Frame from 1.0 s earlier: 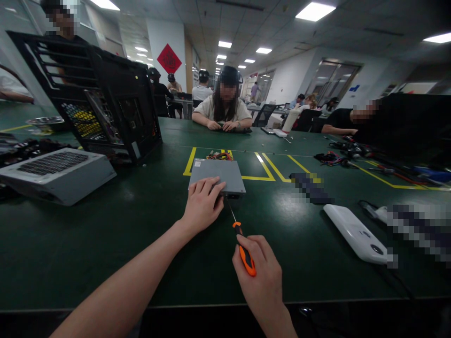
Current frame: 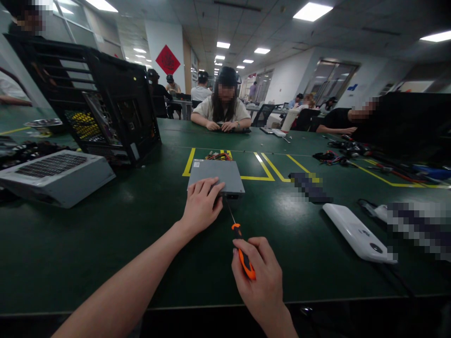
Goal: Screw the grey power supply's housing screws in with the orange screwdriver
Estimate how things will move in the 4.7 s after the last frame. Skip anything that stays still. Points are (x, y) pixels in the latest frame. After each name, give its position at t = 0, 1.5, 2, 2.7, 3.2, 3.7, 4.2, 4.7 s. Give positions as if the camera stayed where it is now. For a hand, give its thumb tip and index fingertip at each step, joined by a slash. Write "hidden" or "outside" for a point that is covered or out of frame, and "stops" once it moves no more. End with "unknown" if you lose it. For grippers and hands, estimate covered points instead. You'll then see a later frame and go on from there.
orange and black screwdriver: (240, 244) (240, 242) (245, 239) (247, 234) (242, 235) (238, 239) (233, 240) (227, 242)
left hand: (220, 198)/(225, 185) (220, 198)/(225, 185) (220, 198)/(225, 185) (228, 203)/(232, 208) (230, 200)/(235, 204) stops
right hand: (240, 252)/(234, 243) (239, 252)/(237, 237) (246, 247)/(242, 237) (250, 244)/(247, 233) (243, 250)/(240, 235) (237, 252)/(232, 235) (239, 257)/(223, 248) (234, 266)/(227, 235)

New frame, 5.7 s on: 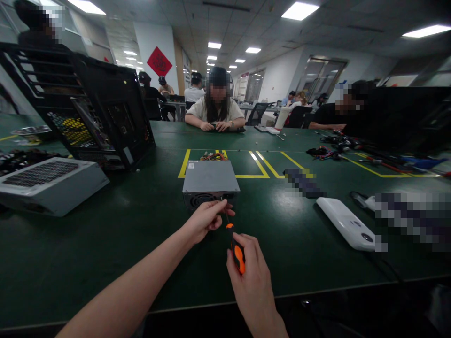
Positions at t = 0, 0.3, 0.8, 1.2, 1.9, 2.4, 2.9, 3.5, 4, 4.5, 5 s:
orange and black screwdriver: (233, 240) (233, 240) (236, 239) (242, 240) (241, 240) (240, 237) (238, 238) (239, 238) (239, 237) (245, 240) (260, 237)
left hand: (227, 202)/(231, 208) (228, 204)/(232, 208) (224, 201)/(231, 200) (222, 201)/(230, 200) (225, 201)/(231, 201) (224, 200)/(231, 201) (226, 202)/(231, 201) (223, 198)/(230, 200) (222, 200)/(227, 202) (218, 200)/(224, 201) (218, 200)/(225, 201)
right hand: (236, 250)/(232, 236) (233, 250)/(233, 234) (238, 249)/(235, 235) (244, 250)/(243, 235) (243, 252)/(242, 237) (242, 247)/(241, 234) (240, 247)/(237, 233) (241, 247)/(237, 235) (242, 245)/(238, 233) (248, 248)/(245, 235) (260, 245)/(259, 234)

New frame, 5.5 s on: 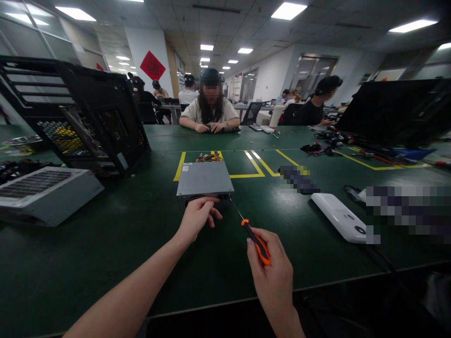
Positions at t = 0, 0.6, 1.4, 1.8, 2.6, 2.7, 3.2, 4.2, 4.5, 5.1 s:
left hand: (213, 201)/(220, 201) (224, 208)/(229, 201) (226, 209)/(229, 201) (227, 210)/(230, 203) (237, 217)/(240, 212) (240, 218)/(243, 215) (243, 215)/(243, 223) (222, 206)/(226, 207) (211, 197)/(215, 188) (221, 202)/(217, 185)

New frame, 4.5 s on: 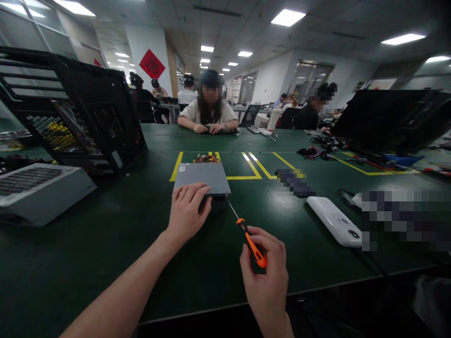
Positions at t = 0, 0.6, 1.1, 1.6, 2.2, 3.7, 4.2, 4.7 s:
orange and black screwdriver: (247, 237) (249, 232) (247, 235) (246, 237) (233, 243) (230, 240) stops
left hand: (208, 199)/(211, 189) (217, 203)/(214, 186) (222, 200)/(215, 186) (223, 199)/(214, 186) (217, 205)/(215, 186) (208, 202)/(213, 186) stops
right hand: (247, 245)/(251, 236) (246, 241)/(253, 233) (247, 243)/(254, 231) (242, 244)/(245, 235) (234, 253)/(233, 244) (228, 247)/(230, 229) (232, 244)/(230, 231) (231, 246)/(235, 228)

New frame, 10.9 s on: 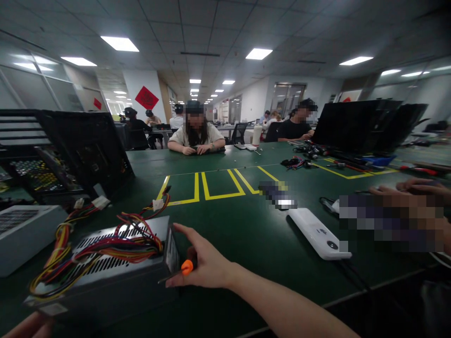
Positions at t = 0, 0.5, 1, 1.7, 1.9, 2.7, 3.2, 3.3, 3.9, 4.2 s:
orange and black screwdriver: (186, 269) (202, 242) (236, 217) (233, 197) (233, 197) (231, 200) (232, 200) (233, 200) (230, 201) (223, 203)
grey power supply with coloured cables: (113, 274) (132, 267) (195, 237) (195, 213) (194, 208) (189, 213) stops
right hand: (168, 295)/(175, 224) (187, 274)/(183, 221) (228, 240)/(217, 203) (215, 201)/(213, 194) (214, 200)/(213, 193) (217, 200)/(218, 202) (218, 200)/(219, 202) (218, 200)/(219, 202) (217, 202)/(218, 203) (211, 204)/(210, 204)

